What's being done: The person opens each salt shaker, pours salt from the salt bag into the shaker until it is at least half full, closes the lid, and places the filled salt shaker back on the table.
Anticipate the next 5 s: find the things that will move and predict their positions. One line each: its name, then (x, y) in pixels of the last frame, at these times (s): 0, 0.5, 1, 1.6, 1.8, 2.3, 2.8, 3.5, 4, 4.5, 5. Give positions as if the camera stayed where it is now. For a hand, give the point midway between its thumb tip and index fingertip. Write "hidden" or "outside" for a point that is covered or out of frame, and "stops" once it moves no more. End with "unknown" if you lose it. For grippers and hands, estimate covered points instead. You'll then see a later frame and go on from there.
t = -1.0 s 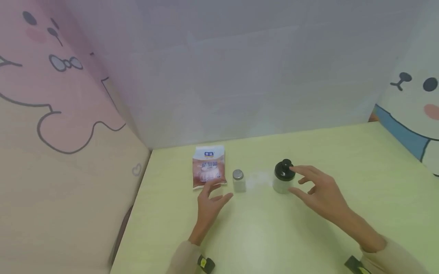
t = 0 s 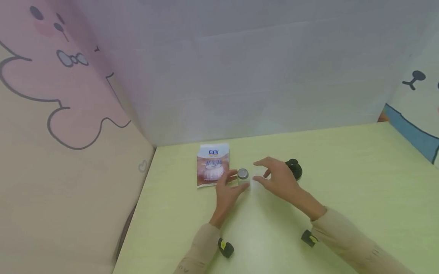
right hand: (253, 171) (240, 172) (238, 175) (238, 171) (239, 172) (241, 175) (238, 174) (237, 173) (238, 174) (238, 178) (237, 174)

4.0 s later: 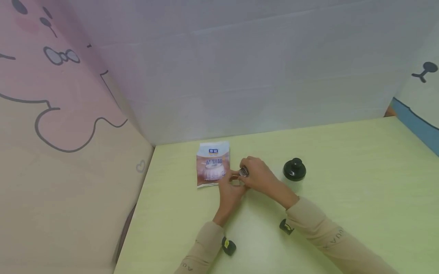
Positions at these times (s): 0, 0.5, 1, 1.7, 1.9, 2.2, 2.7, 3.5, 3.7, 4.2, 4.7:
round silver shaker cap: (244, 172) (243, 173) (244, 173) (244, 172) (247, 173) (252, 177) (259, 184) (278, 197) (285, 200) (304, 209) (322, 216)
right hand: (239, 174) (240, 178) (239, 175) (243, 175) (245, 177) (248, 180) (255, 187) (273, 200) (280, 204) (297, 211) (315, 220)

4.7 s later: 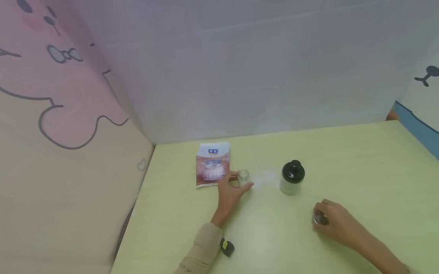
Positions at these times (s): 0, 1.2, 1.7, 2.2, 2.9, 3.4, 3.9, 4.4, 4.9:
left hand: (246, 179) (249, 169) (263, 168) (279, 171) (292, 177) stops
right hand: (313, 222) (324, 198) (316, 176) (299, 168) (287, 171) (290, 170) (287, 168) (290, 170) (287, 167)

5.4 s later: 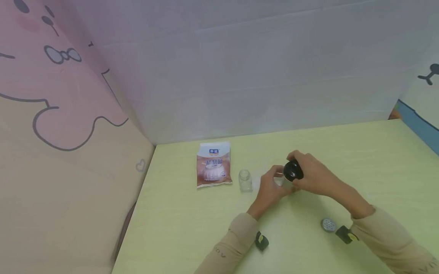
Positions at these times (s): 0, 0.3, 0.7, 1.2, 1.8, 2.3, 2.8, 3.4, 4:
black jar lid: (294, 170) (294, 170) (294, 170) (294, 170) (296, 168) (309, 173) (323, 188) (325, 200) (327, 205)
left hand: (292, 178) (292, 178) (293, 178) (293, 178) (293, 178) (293, 178) (293, 178) (291, 175) (270, 154)
right hand: (291, 171) (288, 168) (289, 170) (288, 169) (291, 171) (303, 176) (316, 191) (319, 199) (317, 175)

